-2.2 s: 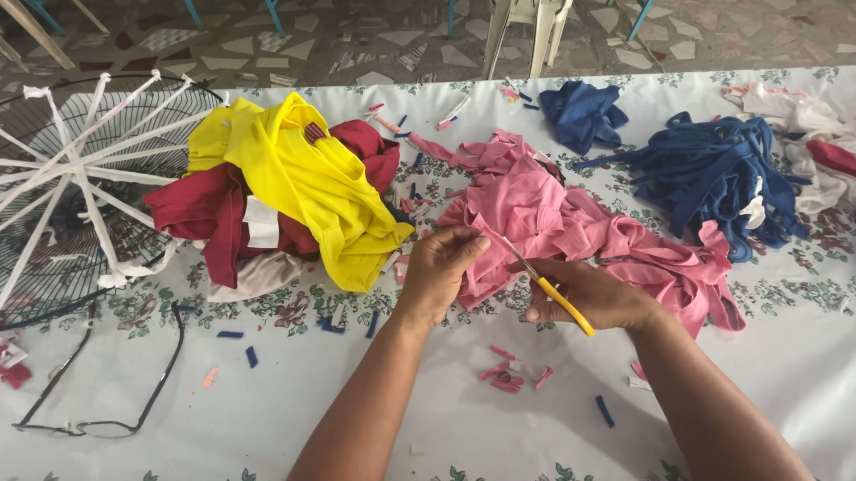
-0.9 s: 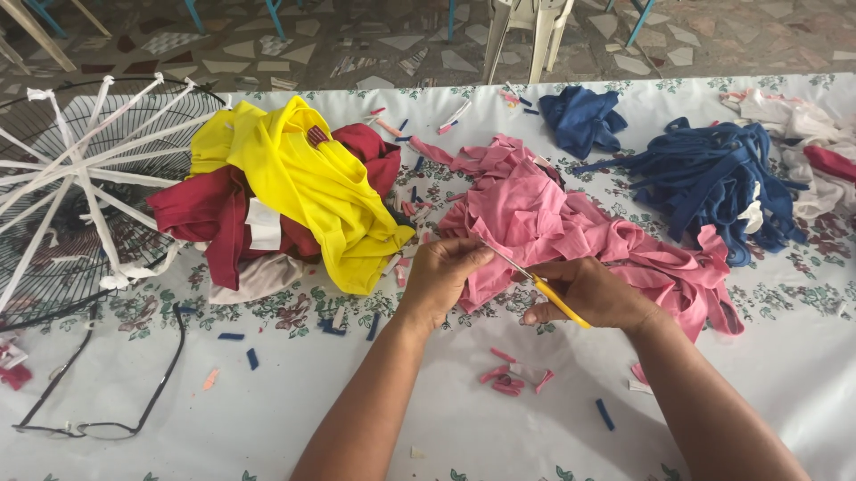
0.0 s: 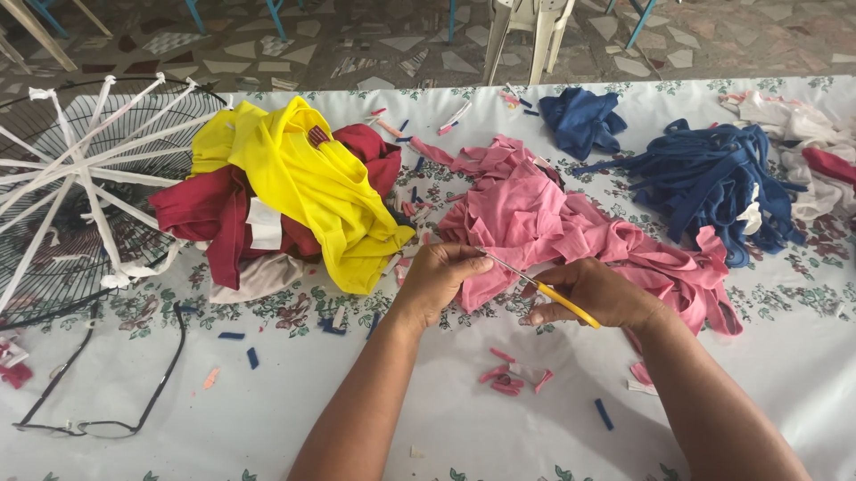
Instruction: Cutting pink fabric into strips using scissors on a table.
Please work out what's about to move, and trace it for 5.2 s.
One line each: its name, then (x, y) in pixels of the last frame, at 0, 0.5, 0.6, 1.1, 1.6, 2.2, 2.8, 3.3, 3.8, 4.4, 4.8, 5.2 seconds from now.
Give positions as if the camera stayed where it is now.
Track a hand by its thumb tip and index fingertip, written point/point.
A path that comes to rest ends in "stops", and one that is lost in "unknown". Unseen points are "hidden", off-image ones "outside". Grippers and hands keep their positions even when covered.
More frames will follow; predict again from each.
yellow-handled scissors: (546, 287) (553, 260) (561, 250) (725, 212) (557, 268) (559, 260) (625, 211) (638, 180) (539, 230) (561, 194) (520, 251) (545, 231)
pink fabric piece: (510, 211) (510, 211) (510, 211) (510, 211) (510, 211) (516, 226) (520, 244) (525, 227) (486, 222) (503, 235) (481, 237) (491, 235)
long pink fabric strip: (487, 258) (521, 267) (530, 262) (589, 243) (548, 280) (630, 255) stops
left hand: (489, 264)/(488, 258) (521, 278)/(521, 271) (525, 268)/(519, 262) (494, 284)/(480, 282) (529, 302)/(536, 275) (466, 233)/(469, 216) (492, 253)/(487, 253) (490, 240)/(474, 231) (464, 227)/(457, 228) (483, 243)/(483, 218) (475, 241)/(471, 216) (471, 229)/(446, 218)
right hand: (533, 320)/(529, 298) (524, 297)/(522, 261) (533, 286)/(532, 257) (683, 212)/(697, 200) (553, 303)/(540, 279) (526, 274)/(547, 222) (567, 224)/(589, 201) (567, 179)/(604, 175) (506, 252)/(517, 214) (538, 216)/(539, 181) (497, 266)/(515, 213) (519, 244)/(527, 217)

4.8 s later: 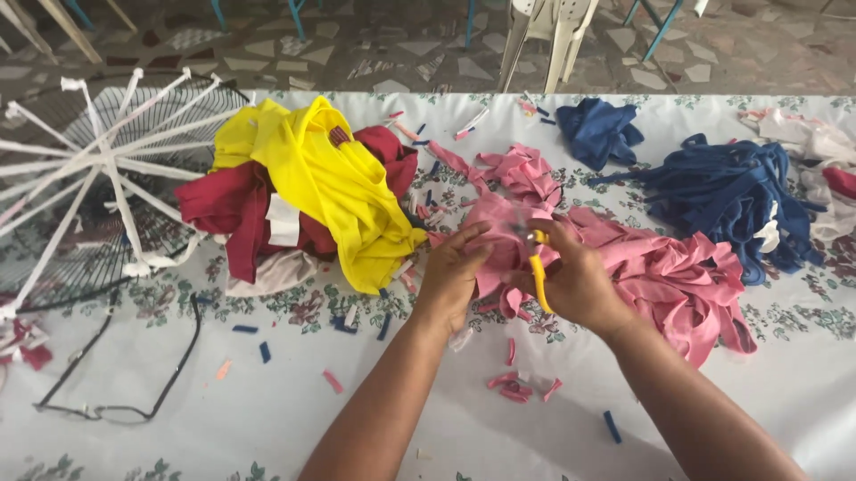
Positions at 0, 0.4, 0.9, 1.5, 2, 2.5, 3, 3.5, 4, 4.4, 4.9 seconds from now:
yellow-handled scissors: (534, 258) (560, 240) (559, 243) (554, 249) (562, 252) (543, 292) (563, 307) (549, 309) (532, 304) (533, 303) (543, 316)
left hand: (490, 246)/(487, 221) (487, 234)/(461, 222) (499, 240)/(493, 262) (504, 251)/(497, 271) (500, 254)/(479, 245) (497, 253)/(470, 238) (497, 256)/(464, 239) (511, 259)/(472, 236) (504, 259)/(466, 233) (503, 262)/(463, 234) (481, 238)/(470, 247)
right hand: (510, 272)/(531, 221) (533, 252)/(542, 225) (544, 244)/(550, 219) (533, 253)/(540, 223) (536, 270)/(557, 217) (523, 302)/(536, 323) (555, 327)/(570, 339) (538, 329)/(550, 337) (516, 322)/(531, 333) (516, 322)/(535, 337) (531, 332)/(550, 346)

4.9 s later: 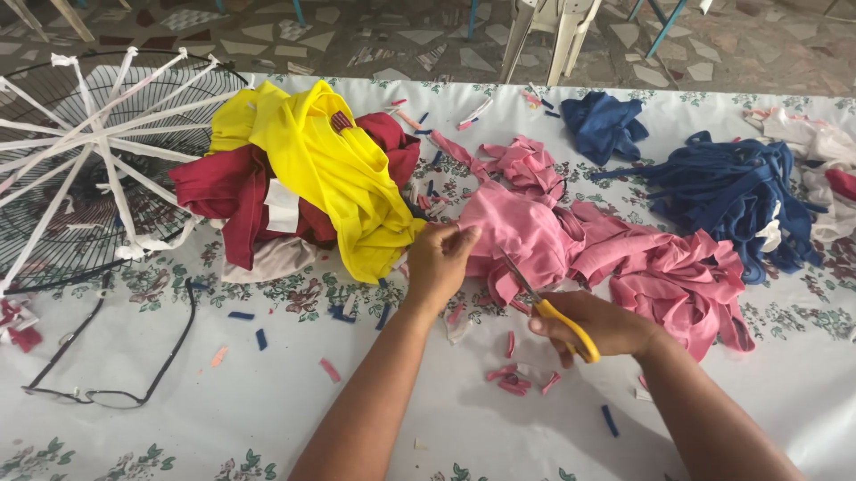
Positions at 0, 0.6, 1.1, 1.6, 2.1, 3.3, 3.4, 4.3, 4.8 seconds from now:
yellow-handled scissors: (543, 307) (576, 305) (550, 293) (538, 285) (532, 290) stops
left hand: (483, 229)/(471, 238) (498, 234)/(477, 191) (496, 245)/(465, 199) (505, 251)/(460, 194) (507, 251)/(460, 192) (520, 265)/(488, 192) (519, 264)/(490, 192) (500, 255)/(464, 191) (511, 271)/(502, 206)
right hand: (531, 323)/(549, 338) (573, 332)/(588, 344) (536, 311)/(551, 335) (524, 300)/(528, 319) (514, 309)/(527, 324) (510, 309)/(517, 324) (509, 311)/(519, 322) (514, 311)/(519, 323) (512, 314)/(524, 330)

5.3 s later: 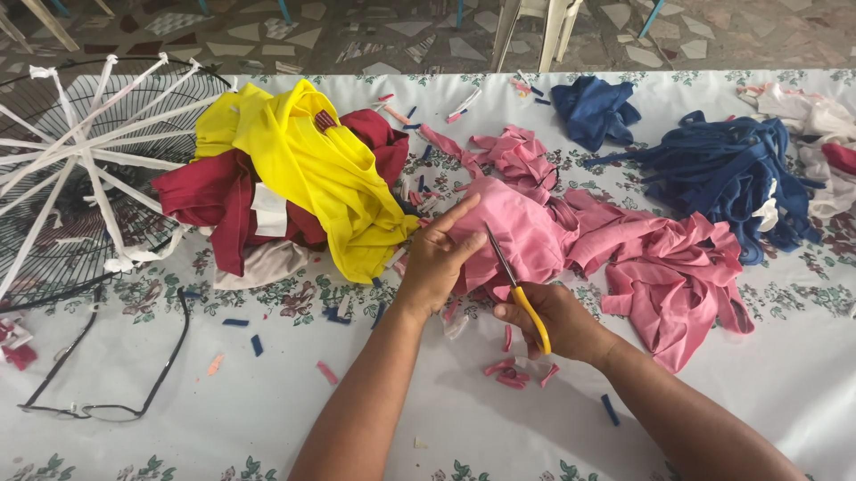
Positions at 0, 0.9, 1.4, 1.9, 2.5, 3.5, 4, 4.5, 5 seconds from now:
left hand: (481, 244)/(470, 201) (479, 262)/(463, 178) (494, 272)/(473, 176) (478, 243)/(463, 185) (480, 238)/(446, 171) (494, 260)/(458, 169) (497, 268)/(462, 167) (466, 234)/(444, 190) (482, 246)/(458, 174)

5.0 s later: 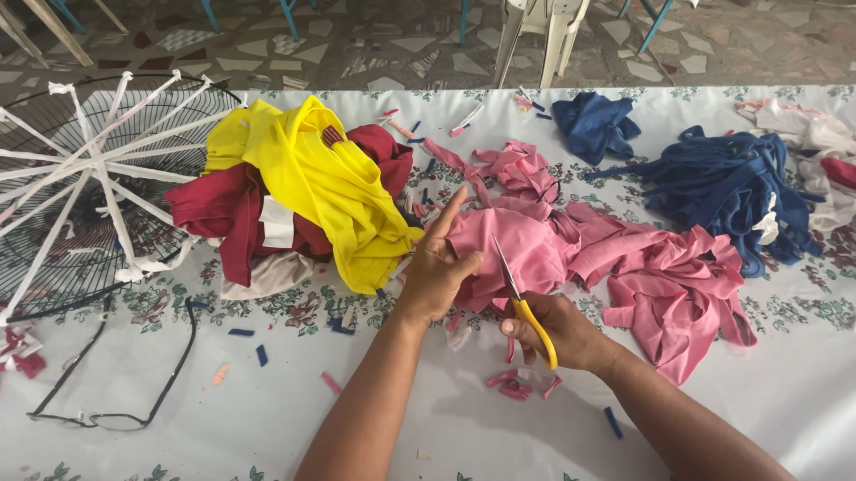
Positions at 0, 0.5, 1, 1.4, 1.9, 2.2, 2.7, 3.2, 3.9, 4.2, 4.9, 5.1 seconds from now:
yellow-handled scissors: (520, 303) (520, 303) (522, 299) (522, 300) (519, 308) (548, 307) (555, 294) (553, 312) (521, 301) (518, 295) (515, 299) (514, 301)
pink fabric piece: (512, 250) (512, 248) (512, 250) (512, 250) (506, 250) (493, 244) (509, 223) stops
left hand: (483, 257)/(459, 187) (486, 259)/(449, 173) (490, 279)/(468, 187) (484, 255)/(455, 182) (466, 242)/(456, 199) (452, 241)/(432, 190) (489, 262)/(494, 220) (463, 249)/(461, 197) (486, 257)/(463, 183) (495, 265)/(469, 182) (491, 257)/(447, 184) (478, 247)/(453, 186)
right hand: (504, 329)/(507, 330) (506, 327)/(511, 330) (507, 324)/(518, 329) (507, 327)/(516, 331) (506, 339)/(517, 342) (541, 344)/(549, 307) (548, 302)/(559, 287) (548, 346)/(555, 341) (501, 327)/(512, 328) (497, 320)/(499, 314) (495, 322)/(503, 321) (497, 324)/(503, 325)

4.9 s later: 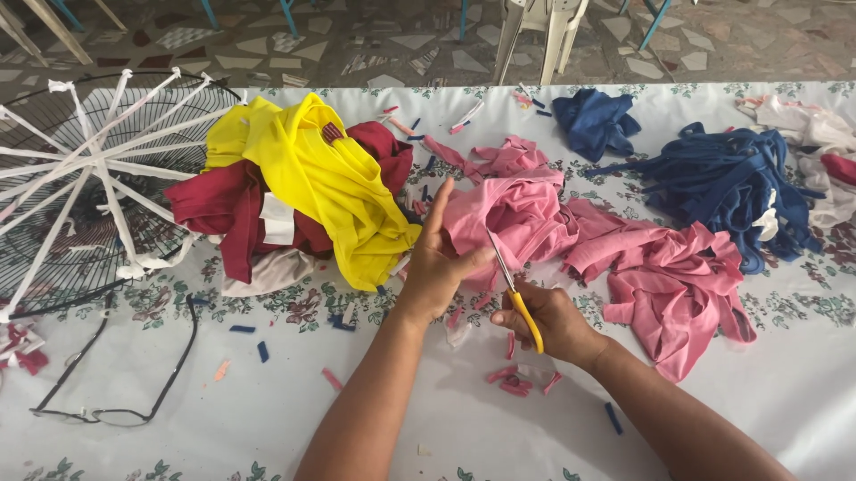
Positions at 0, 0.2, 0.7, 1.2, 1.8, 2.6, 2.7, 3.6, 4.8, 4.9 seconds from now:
left hand: (492, 254)/(449, 181) (480, 245)/(455, 183) (490, 267)/(472, 182) (479, 260)/(454, 193) (476, 268)/(439, 174) (485, 257)/(439, 170) (493, 253)/(446, 171) (481, 250)/(458, 175) (491, 265)/(444, 176) (488, 258)/(434, 167)

